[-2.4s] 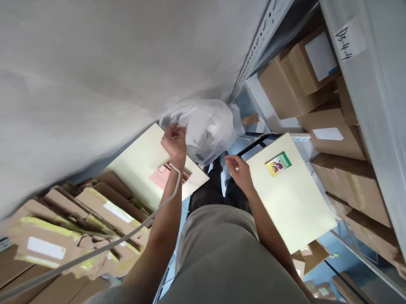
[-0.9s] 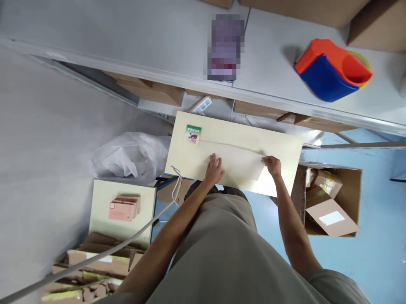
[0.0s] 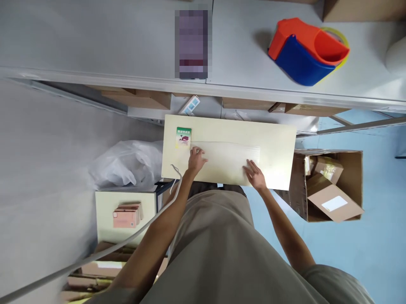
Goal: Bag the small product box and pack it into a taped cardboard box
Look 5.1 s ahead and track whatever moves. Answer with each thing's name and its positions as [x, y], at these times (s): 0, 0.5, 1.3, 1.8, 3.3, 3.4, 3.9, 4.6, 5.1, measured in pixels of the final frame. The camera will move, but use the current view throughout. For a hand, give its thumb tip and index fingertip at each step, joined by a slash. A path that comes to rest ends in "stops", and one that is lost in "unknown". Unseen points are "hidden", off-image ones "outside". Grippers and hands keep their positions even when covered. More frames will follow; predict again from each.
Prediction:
small green and yellow product box: [183, 138] [183, 138] [177, 138] [212, 152] [231, 156] [234, 152] [235, 155] [232, 152] [225, 154]
white translucent foam wrapping bag: [225, 159] [231, 159] [233, 160] [233, 160] [212, 152] [213, 152] [216, 151] [219, 147] [215, 150]
left hand: [206, 160]/[205, 155] [191, 148]/[192, 145] [171, 138]/[172, 144] [204, 151]/[205, 156] [227, 158]/[227, 157] [229, 157]/[228, 158] [226, 161]/[228, 157] [235, 164]/[233, 161] [223, 166]/[224, 167]
right hand: [247, 172]/[242, 168] [206, 159]/[204, 157] [192, 150]/[194, 154] [222, 153]/[216, 158] [235, 164]/[237, 157] [229, 166]/[231, 158] [242, 154]/[243, 152] [238, 156]/[231, 152] [227, 147]/[226, 146]

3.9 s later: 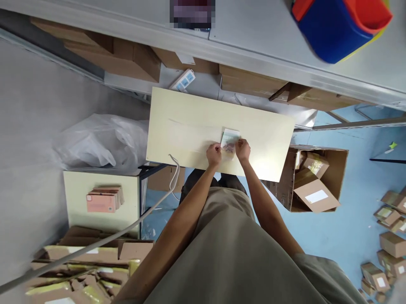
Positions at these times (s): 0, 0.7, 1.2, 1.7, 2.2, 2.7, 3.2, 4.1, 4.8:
small green and yellow product box: [230, 143] [227, 139] [218, 141] [213, 141] [215, 139] [200, 136] [198, 132] [197, 132] [183, 123]
white translucent foam wrapping bag: [208, 138] [211, 134] [206, 136] [206, 137] [206, 136] [194, 137] [192, 135] [199, 133] [184, 124]
left hand: [219, 148]/[221, 145] [228, 153]/[227, 149] [215, 153]/[217, 155] [205, 151]/[207, 153] [203, 146]/[207, 137] [193, 143]/[198, 135] [176, 136]/[172, 124] [201, 142]/[201, 135] [171, 127]/[175, 120]
right hand: [237, 142]/[238, 141] [233, 144]/[225, 139] [222, 134]/[221, 132] [219, 133]/[218, 128] [219, 145]/[223, 145] [197, 140]/[200, 138] [188, 137]/[190, 135] [208, 137]/[204, 143] [190, 128]/[190, 129]

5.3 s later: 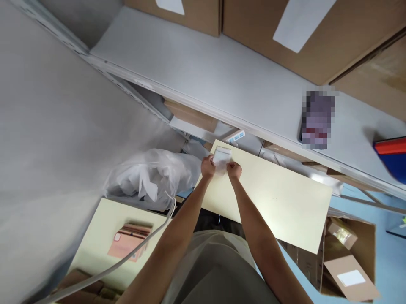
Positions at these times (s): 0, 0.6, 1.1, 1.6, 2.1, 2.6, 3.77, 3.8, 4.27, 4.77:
small cardboard carton with yellow tape and white label: hidden hidden outside outside outside outside [294, 260] [295, 257] [287, 222] [279, 215]
left hand: [211, 164]/[214, 156] [214, 207]/[216, 200] [186, 291]/[183, 283] outside outside outside [278, 284]/[263, 252] [278, 277]/[264, 247] [262, 212]/[259, 208] [250, 207]/[257, 200]
right hand: [228, 164]/[227, 164] [234, 210]/[234, 210] [225, 281]/[228, 265] outside outside outside [338, 284]/[330, 265] [338, 281]/[330, 264] [314, 244]/[309, 236] [307, 239]/[302, 228]

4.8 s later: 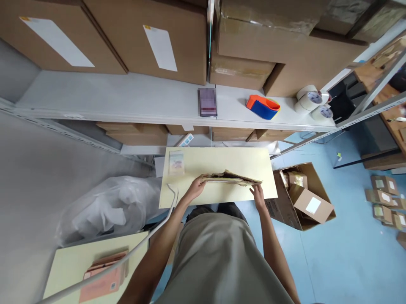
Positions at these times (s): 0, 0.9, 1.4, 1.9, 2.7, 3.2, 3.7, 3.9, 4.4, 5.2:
small cardboard carton with yellow tape and white label: [230, 179] [231, 175] [239, 173] [241, 177] [241, 177] [240, 176] [242, 174] [241, 174] [242, 173] [247, 173]
left hand: [206, 182]/[210, 176] [209, 164]/[209, 159] [226, 174]/[222, 169] [228, 178]/[223, 174] [228, 178]/[221, 172] [222, 184]/[220, 176] [223, 188]/[223, 183] [228, 186]/[225, 183] [224, 179]/[221, 167] [232, 177]/[232, 171]

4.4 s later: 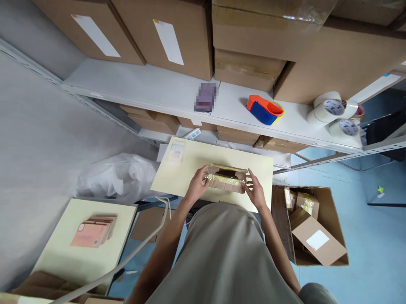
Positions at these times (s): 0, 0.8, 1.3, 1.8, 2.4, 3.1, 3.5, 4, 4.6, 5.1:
orange and blue tape dispenser: [265, 110] [265, 110] [265, 110] [265, 110] [260, 109] [239, 149] [238, 170] [236, 180] [242, 174] [229, 177]
left hand: [209, 179]/[209, 166] [217, 179]/[219, 173] [217, 179]/[218, 174] [216, 180]/[216, 174] [248, 131]/[251, 122] [208, 158]/[208, 150] [208, 174]/[209, 162] [211, 174]/[214, 177] [201, 174]/[203, 178] [211, 176]/[213, 179]
right hand: [243, 183]/[248, 169] [249, 183]/[247, 179] [248, 184]/[245, 181] [247, 184]/[246, 181] [264, 112]/[267, 107] [238, 163]/[243, 148] [236, 184]/[239, 171] [229, 189]/[238, 182] [225, 180]/[242, 182] [213, 181]/[231, 182]

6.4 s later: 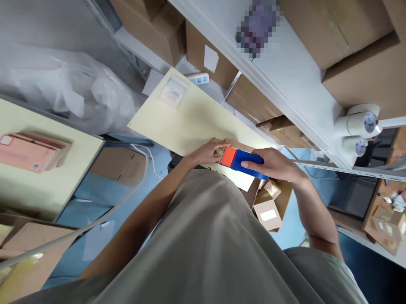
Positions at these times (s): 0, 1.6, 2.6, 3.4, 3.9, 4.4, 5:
small cardboard carton with yellow tape and white label: [232, 150] [223, 148] [223, 148] [223, 148] [223, 148] [221, 147] [227, 137]
orange and blue tape dispenser: [244, 162] [247, 163] [243, 161] [326, 96] [310, 94] stops
left hand: [221, 158]/[229, 145] [208, 135]/[208, 135] [200, 133]/[200, 134] [303, 103]/[314, 95] [240, 113]/[243, 106] [204, 142]/[199, 140] [196, 148]/[201, 146]
right hand: [240, 163]/[255, 168] [245, 162]/[253, 169] [236, 160]/[237, 162] [316, 111]/[323, 104] [294, 121]/[301, 113] [235, 153]/[233, 152] [235, 162]/[233, 160]

